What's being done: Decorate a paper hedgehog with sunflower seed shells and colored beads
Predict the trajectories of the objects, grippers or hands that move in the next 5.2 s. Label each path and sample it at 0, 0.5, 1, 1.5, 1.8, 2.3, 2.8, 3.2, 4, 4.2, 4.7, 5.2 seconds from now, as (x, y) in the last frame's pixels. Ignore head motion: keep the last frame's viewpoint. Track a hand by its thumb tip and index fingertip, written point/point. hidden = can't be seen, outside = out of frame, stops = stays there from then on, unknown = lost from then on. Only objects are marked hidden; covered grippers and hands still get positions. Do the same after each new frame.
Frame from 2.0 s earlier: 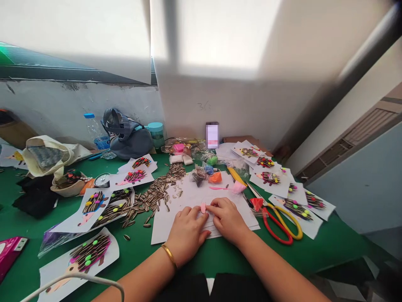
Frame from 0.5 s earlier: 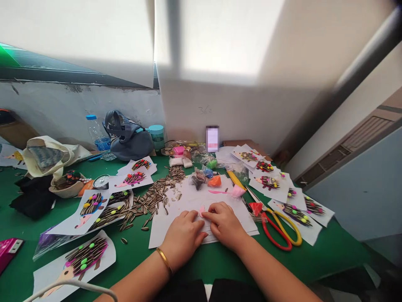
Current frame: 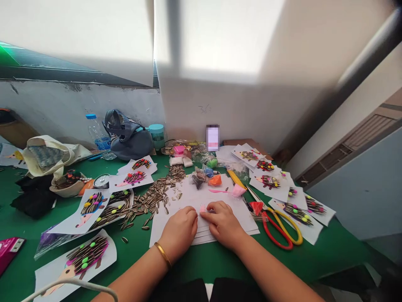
left hand: (195, 218)/(198, 220) (201, 226)/(206, 213) (203, 226)/(204, 211) (204, 225)/(203, 211) (204, 224)/(203, 209) (205, 222)/(204, 210) (204, 224)/(204, 209) (203, 225)/(203, 210) (200, 224)/(197, 211) stops
right hand: (213, 221)/(200, 215) (216, 216)/(204, 208) (217, 215)/(205, 206) (214, 215)/(203, 206) (215, 215)/(203, 205) (215, 215)/(204, 205) (215, 217)/(204, 211) (215, 219)/(204, 211) (214, 224)/(204, 220) stops

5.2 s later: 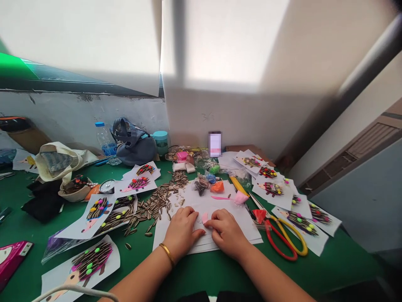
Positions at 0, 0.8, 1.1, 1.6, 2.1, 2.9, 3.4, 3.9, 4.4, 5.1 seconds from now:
left hand: (202, 232)/(200, 217) (202, 232)/(200, 217) (202, 232)/(199, 217) (202, 232)/(199, 218) (202, 232)/(200, 217) (202, 224)/(200, 220) (204, 219)/(201, 220) (201, 225)/(201, 221) (201, 225)/(202, 207) (197, 220)/(199, 200)
right hand: (216, 229)/(205, 227) (215, 228)/(205, 226) (214, 228)/(205, 226) (214, 227)/(205, 226) (214, 228)/(204, 225) (219, 224)/(211, 221) (217, 226)/(206, 222) (216, 229)/(203, 221) (220, 219)/(215, 202) (221, 218)/(213, 205)

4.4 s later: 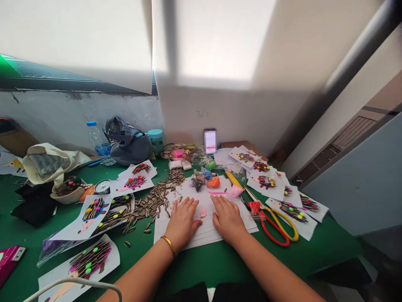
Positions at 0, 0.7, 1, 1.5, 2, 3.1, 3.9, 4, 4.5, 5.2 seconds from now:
white paper card with hedgehog outline and pink clay face: (207, 214) (204, 208) (206, 209) (207, 205) (207, 205) (204, 212) stops
left hand: (198, 220)/(199, 203) (195, 215)/(195, 196) (193, 205)/(184, 187) (188, 199)/(193, 194) (203, 210)/(199, 199) (200, 208)/(196, 219) (202, 211)/(201, 205) (202, 211)/(201, 205) (201, 209)/(200, 205) (202, 211)/(201, 201)
right hand: (217, 213)/(211, 198) (217, 212)/(209, 200) (219, 207)/(220, 190) (222, 202)/(225, 187) (222, 204)/(225, 187) (219, 208)/(222, 189) stops

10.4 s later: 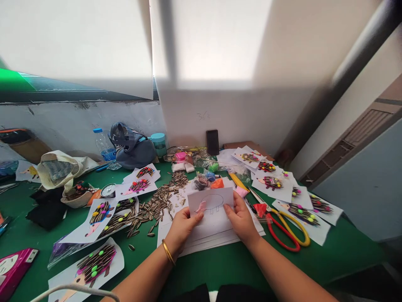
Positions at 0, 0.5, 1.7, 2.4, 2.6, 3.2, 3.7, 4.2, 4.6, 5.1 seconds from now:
left hand: (205, 213)/(206, 208) (205, 214)/(204, 208) (199, 209)/(200, 209) (200, 207)/(201, 203) (202, 213)/(201, 205) (201, 210)/(200, 208) (199, 208)/(199, 209) (199, 207)/(201, 204) (198, 207)/(202, 203) (202, 213)/(202, 205)
right hand: (225, 205)/(227, 190) (225, 204)/(226, 190) (220, 210)/(215, 203) (222, 209)/(215, 201) (223, 207)/(217, 200) (224, 205)/(219, 197) (224, 204)/(219, 198) (222, 207)/(217, 201) (223, 206)/(218, 199) (223, 206)/(218, 198)

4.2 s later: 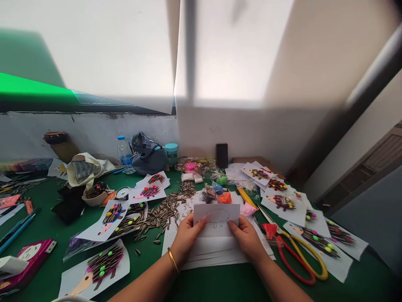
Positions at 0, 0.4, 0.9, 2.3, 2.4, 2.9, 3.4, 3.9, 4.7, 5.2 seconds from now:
white paper card with hedgehog outline and pink clay face: (216, 221) (217, 219) (218, 219) (217, 220) (216, 221) (218, 219) (220, 216) (219, 217) (198, 206) (214, 219)
thin pink clay strip: hidden hidden hidden hidden hidden hidden hidden hidden (223, 209) (235, 200)
left hand: (207, 218)/(209, 215) (206, 218)/(210, 215) (211, 225)/(210, 217) (209, 224)/(207, 213) (211, 225)/(208, 216) (209, 222)/(209, 219) (205, 223)/(203, 215) (205, 219)/(202, 213) (188, 207)/(186, 201) (198, 225)/(208, 220)
right hand: (230, 221)/(225, 215) (231, 220)/(226, 213) (231, 220)/(226, 211) (230, 221)/(225, 214) (229, 222)/(224, 214) (231, 220)/(226, 211) (234, 218)/(229, 210) (234, 218)/(228, 211) (236, 212)/(231, 211) (236, 198)/(236, 200)

